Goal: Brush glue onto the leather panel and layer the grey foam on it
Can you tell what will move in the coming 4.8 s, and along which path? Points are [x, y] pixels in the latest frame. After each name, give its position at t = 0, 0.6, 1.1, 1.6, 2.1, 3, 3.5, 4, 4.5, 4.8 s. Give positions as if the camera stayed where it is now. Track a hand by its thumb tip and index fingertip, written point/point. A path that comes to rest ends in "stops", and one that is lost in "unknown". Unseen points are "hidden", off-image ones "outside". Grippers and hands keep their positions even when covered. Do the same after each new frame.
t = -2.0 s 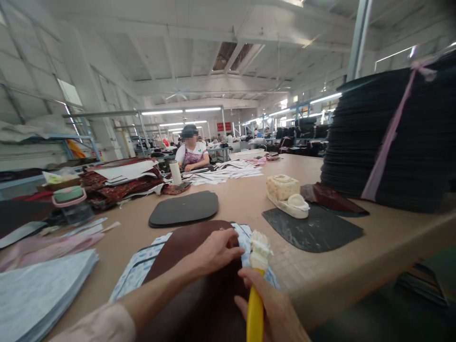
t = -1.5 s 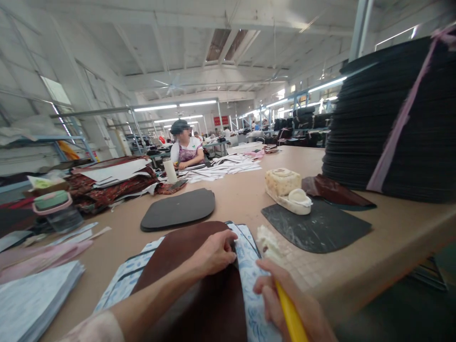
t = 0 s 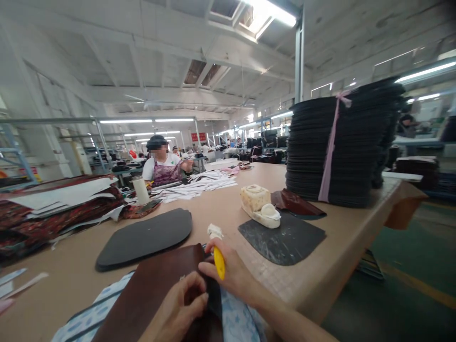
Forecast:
yellow-handled glue brush: [217, 253] [209, 281] [241, 233] [214, 232] [214, 233] [296, 195] [275, 198] [280, 198] [285, 198] [287, 200]
brown leather panel with grey foam backing: [162, 299] [161, 317] [155, 329] [157, 325] [154, 328] [161, 298] [160, 291] [155, 297] [155, 304] [155, 307]
left hand: [210, 297]/[203, 300] [183, 289]/[194, 255] [183, 284]/[190, 277] [186, 284]/[191, 279] [183, 282]/[187, 280] [187, 279]/[188, 278] stops
right hand: [203, 267]/[204, 256] [201, 291]/[192, 289] [226, 230]/[219, 222] [202, 239]/[199, 239] [202, 240]/[199, 240] [283, 192]/[289, 202] [269, 201]/[272, 200] [272, 202]/[274, 201] [278, 202]/[280, 201] [278, 205]/[278, 203]

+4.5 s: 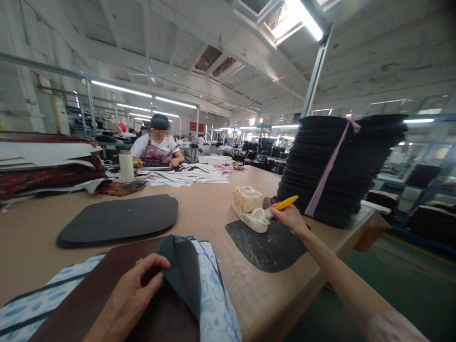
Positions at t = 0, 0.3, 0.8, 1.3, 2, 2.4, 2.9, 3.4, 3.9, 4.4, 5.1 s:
yellow-handled glue brush: [279, 206] [282, 208] [287, 220] [288, 213] [244, 219] [206, 224] [214, 230] [221, 234] [235, 276] [218, 237] [282, 236]
brown leather panel with grey foam backing: [128, 296] [126, 300] [125, 304] [120, 310] [116, 321] [115, 323] [117, 321] [114, 329] [114, 341] [115, 341] outside
left hand: [169, 276]/[169, 273] [167, 272]/[169, 271] [166, 272]/[170, 272] [166, 273]/[170, 271] [165, 277]/[170, 273] [163, 278]/[170, 273] [163, 276]/[170, 273] [162, 276]/[169, 271] [163, 275]/[168, 270] [163, 275]/[167, 270] [180, 277]/[179, 241]
right hand: [272, 209]/[273, 208] [273, 212]/[272, 209] [278, 224]/[273, 222] [279, 213]/[278, 210] unknown

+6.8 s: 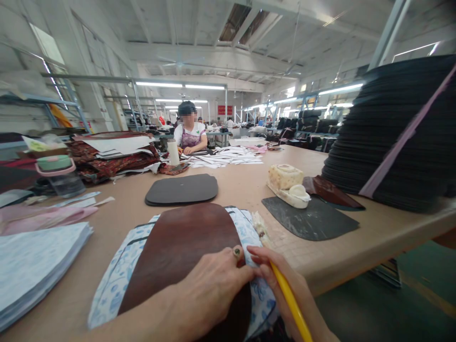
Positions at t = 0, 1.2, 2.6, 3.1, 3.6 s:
yellow-handled glue brush: [281, 280] [307, 264] outside [311, 239] [278, 218]
brown leather panel with grey foam backing: [189, 264] [182, 259] [181, 277] [180, 271] [182, 263]
left hand: [235, 283]/[261, 283] [224, 266]/[231, 283] [226, 266]/[232, 278] stops
right hand: [262, 272]/[253, 250] [265, 249]/[263, 244] [264, 331]/[253, 329] [272, 240]/[267, 239] [254, 219]/[253, 223]

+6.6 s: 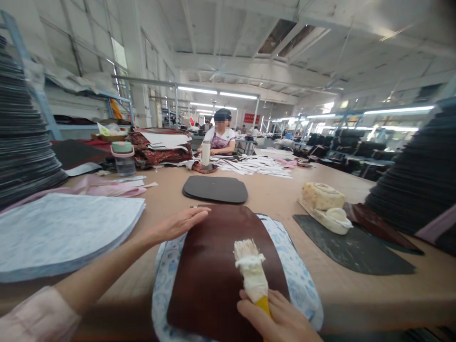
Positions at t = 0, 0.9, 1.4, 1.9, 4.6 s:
yellow-handled glue brush: [258, 296] [243, 312] [364, 194] [323, 210] [253, 198]
brown leather panel with grey foam backing: [227, 264] [223, 264] [251, 179] [230, 231] [236, 244]
left hand: [207, 213]/[213, 211] [182, 246]/[205, 227] [190, 215]/[183, 185] [185, 207]/[167, 177] unknown
right hand: [253, 316]/[239, 309] outside/[229, 302] [323, 181]/[305, 162] [296, 209]/[297, 200] [241, 201]/[241, 203]

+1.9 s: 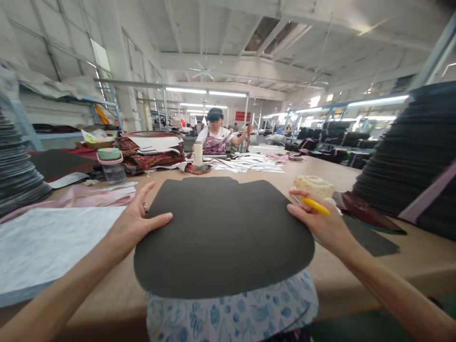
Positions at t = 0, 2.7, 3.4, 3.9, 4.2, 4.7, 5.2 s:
yellow-handled glue brush: [312, 203] [246, 197] [295, 190] [261, 225] [217, 252] [276, 262] [324, 244]
brown leather panel with grey foam backing: [224, 233] [232, 245] stops
right hand: [287, 205]/[288, 195] [235, 201]/[236, 203] [280, 193]/[282, 195] [234, 241]/[233, 237] [194, 271]/[189, 268] [251, 274]/[241, 275] [298, 253]/[292, 256]

